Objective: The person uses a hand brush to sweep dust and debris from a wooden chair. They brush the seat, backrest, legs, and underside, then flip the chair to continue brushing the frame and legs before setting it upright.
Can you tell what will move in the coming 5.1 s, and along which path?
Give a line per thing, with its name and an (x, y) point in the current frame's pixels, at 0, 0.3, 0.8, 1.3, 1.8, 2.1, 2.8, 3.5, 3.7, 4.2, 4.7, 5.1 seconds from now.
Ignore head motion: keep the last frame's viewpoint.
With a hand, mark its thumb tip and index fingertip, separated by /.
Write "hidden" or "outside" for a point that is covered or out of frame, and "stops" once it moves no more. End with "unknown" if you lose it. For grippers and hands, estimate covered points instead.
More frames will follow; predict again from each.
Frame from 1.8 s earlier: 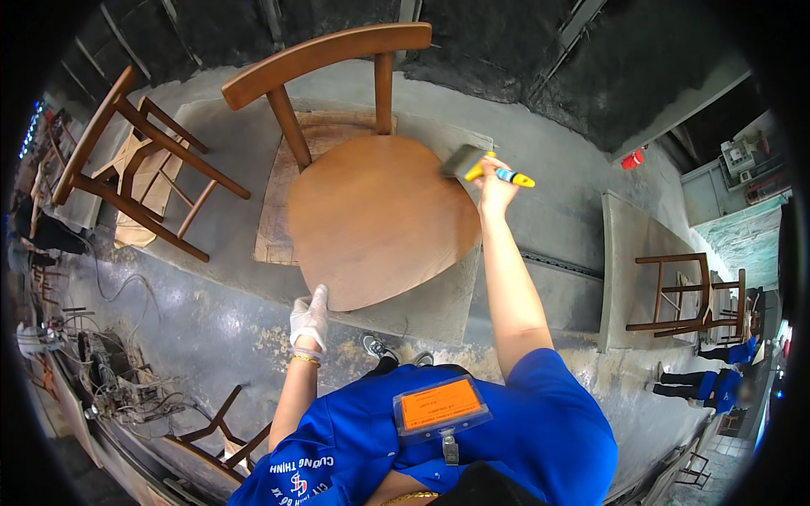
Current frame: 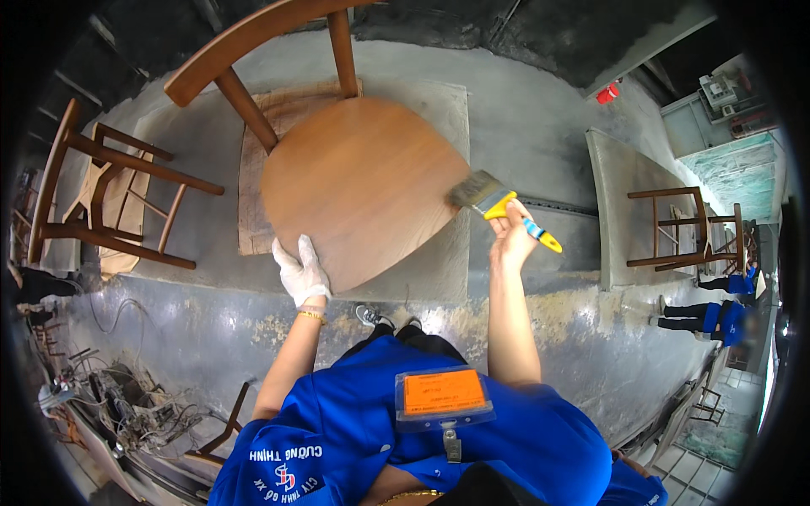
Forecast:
yellow-handled paint brush: (500, 206) (491, 205) (422, 291) (368, 327) (328, 296) (295, 255) (293, 186) (423, 89) (358, 152) (406, 120) (473, 123) (415, 210)
left hand: (302, 236)/(277, 232) (281, 253)/(266, 249) (289, 382)/(288, 392) (311, 378)/(300, 382) (325, 386)/(322, 388) (295, 351)/(296, 356) (275, 343)/(278, 348) (268, 350)/(273, 355) (273, 353)/(276, 358) (267, 327)/(270, 330) (280, 353)/(283, 357) (284, 345)/(287, 349)
right hand: (514, 203)/(514, 200) (504, 205)/(504, 202) (441, 291)/(439, 296) (381, 336)/(384, 329) (348, 301)/(346, 301) (314, 259)/(313, 261) (301, 192)/(305, 189) (423, 96)/(417, 99) (373, 172)/(365, 173) (413, 134)/(405, 136) (477, 134)/(468, 133) (420, 215)/(421, 217)

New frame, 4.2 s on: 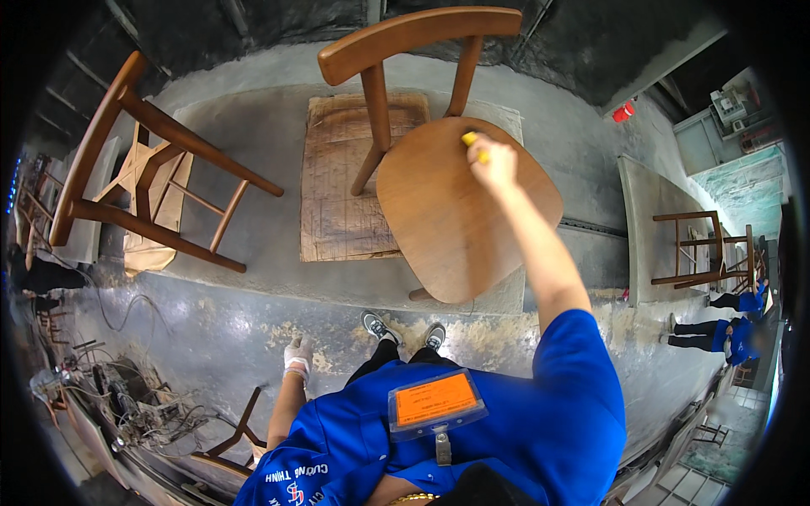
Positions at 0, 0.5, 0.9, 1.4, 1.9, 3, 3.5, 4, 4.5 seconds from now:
yellow-handled paint brush: (475, 143) (529, 150) (482, 223) (453, 298) (512, 255) (496, 134) (547, 74) (436, 68) (414, 81)
left hand: (308, 335)/(310, 338) (320, 362)/(322, 367) (325, 354)/(327, 358) (332, 362)/(333, 366) (336, 341)/(335, 343) (327, 363)/(325, 364) (303, 357)/(303, 361) (301, 348)/(300, 352) (298, 341)/(296, 343)
right hand: (479, 156)/(472, 157) (533, 160)/(525, 159) (485, 228)/(488, 229) (459, 310)/(460, 316) (514, 271)/(512, 271) (498, 141)/(499, 137) (539, 72)/(541, 74) (438, 81)/(456, 86) (411, 109)/(432, 117)

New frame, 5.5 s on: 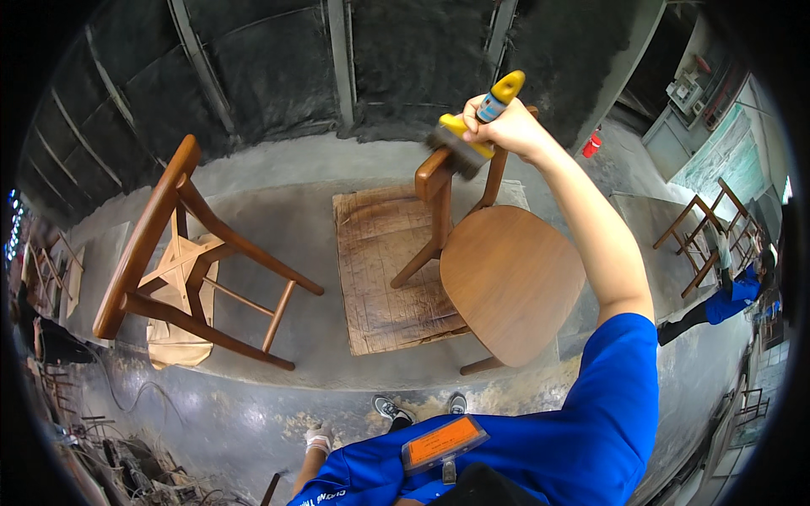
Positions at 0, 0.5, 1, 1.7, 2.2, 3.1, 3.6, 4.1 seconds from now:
yellow-handled paint brush: (468, 130) (460, 111) (461, 110) (455, 161) (456, 136) (496, 72) (551, 104) (509, 163)
left hand: (329, 421)/(331, 425) (356, 443)/(356, 444) (399, 461)/(394, 465) (368, 425)/(364, 430) (355, 441)/(354, 446) (362, 452)/(362, 456) (352, 407)/(351, 410) (468, 334)/(446, 336)
right hand: (471, 128)/(480, 127) (454, 104)/(452, 108) (464, 116)/(459, 110) (453, 179)/(466, 181) (451, 145)/(465, 144) (492, 76)/(497, 76) (553, 105)/(550, 99) (508, 168)/(521, 169)

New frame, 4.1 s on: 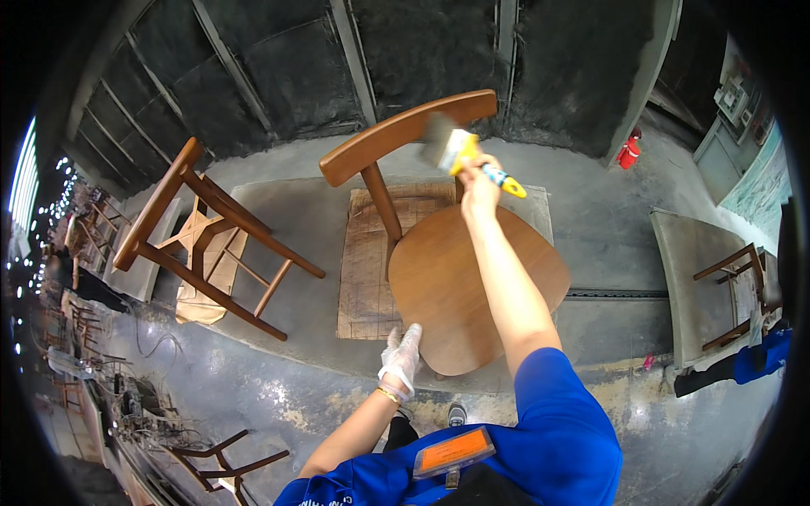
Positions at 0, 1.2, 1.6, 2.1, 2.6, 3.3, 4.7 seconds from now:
yellow-handled paint brush: (464, 153) (386, 209) (396, 238) (438, 228) (415, 231) (401, 366) (474, 244)
wooden chair with rounded seat: (471, 286) (440, 282) (442, 281) (446, 281) (448, 285) (456, 285) (445, 287)
left hand: (414, 328)/(403, 328) (384, 329)/(381, 327) (385, 329)/(381, 327) (382, 328)/(384, 326) (379, 328)/(378, 326) (378, 339)/(394, 341) (321, 408)/(323, 414)
right hand: (464, 159)/(477, 159) (392, 220)/(394, 219) (405, 251)/(405, 250) (435, 231)/(431, 231) (410, 239)/(408, 239) (399, 379)/(394, 370) (473, 234)/(475, 233)

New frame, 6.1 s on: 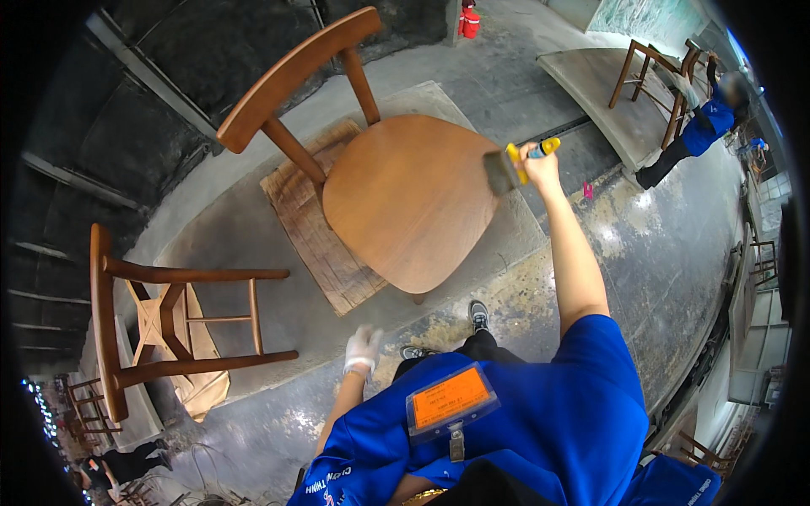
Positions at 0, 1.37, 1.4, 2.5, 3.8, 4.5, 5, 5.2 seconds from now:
yellow-handled paint brush: (516, 162) (523, 145) (531, 147) (457, 96) (458, 132) (377, 171) (446, 303) (408, 273)
wooden chair with rounded seat: (411, 199) (415, 202) (418, 200) (363, 124) (399, 114) (361, 112) (352, 117) (359, 118)
left hand: (380, 334)/(371, 329) (401, 285)/(387, 281) (401, 281)/(387, 276) (319, 195)/(312, 191) (351, 176)/(339, 166) (309, 126)/(317, 136) (318, 122)/(306, 132) (342, 132)/(338, 125)
right hand: (515, 161)/(517, 159) (519, 139)/(528, 139) (528, 141)/(538, 141) (453, 101)/(464, 97) (453, 145)/(459, 146) (381, 186)/(392, 184) (451, 316)/(444, 317) (417, 276)/(407, 274)

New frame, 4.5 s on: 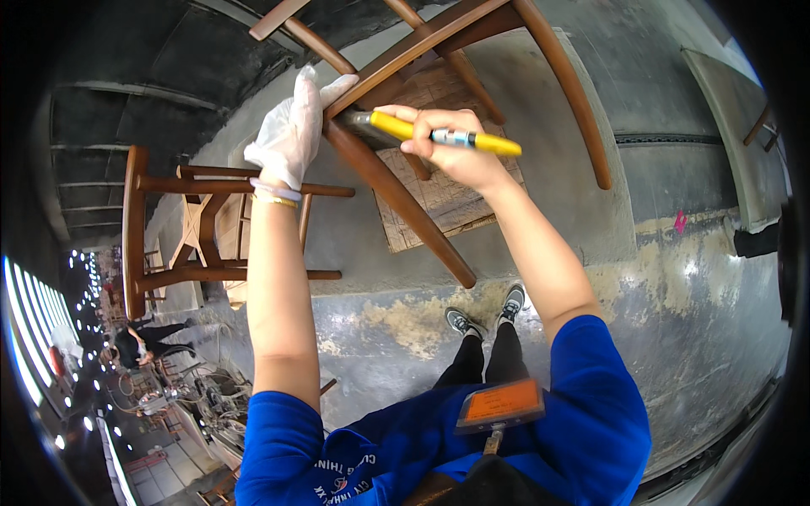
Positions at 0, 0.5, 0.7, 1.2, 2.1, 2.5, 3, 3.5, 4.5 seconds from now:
yellow-handled paint brush: (405, 130) (470, 292) (426, 252) (491, 300) (593, 374) (630, 352) (612, 365) (596, 436) (634, 402)
wooden chair with rounded seat: (405, 53) (396, 60) (399, 63) (409, 60) (550, 170) (554, 184) (538, 196) (543, 216) (508, 158)
left hand: (316, 73)/(345, 78) (338, 65)/(341, 70) (364, 79)/(372, 67) (396, 101)/(372, 68) (525, 283)/(547, 249) (507, 297)/(533, 277) (448, 190)/(448, 192) (507, 202)/(503, 204) (512, 206)/(508, 206)
right hand: (408, 150)/(419, 150) (469, 308)/(462, 306) (438, 258)/(422, 254) (493, 318)/(490, 319) (588, 375)/(589, 373) (626, 348)/(630, 354) (607, 362)/(610, 363) (580, 426)/(580, 431) (612, 405)/(616, 404)

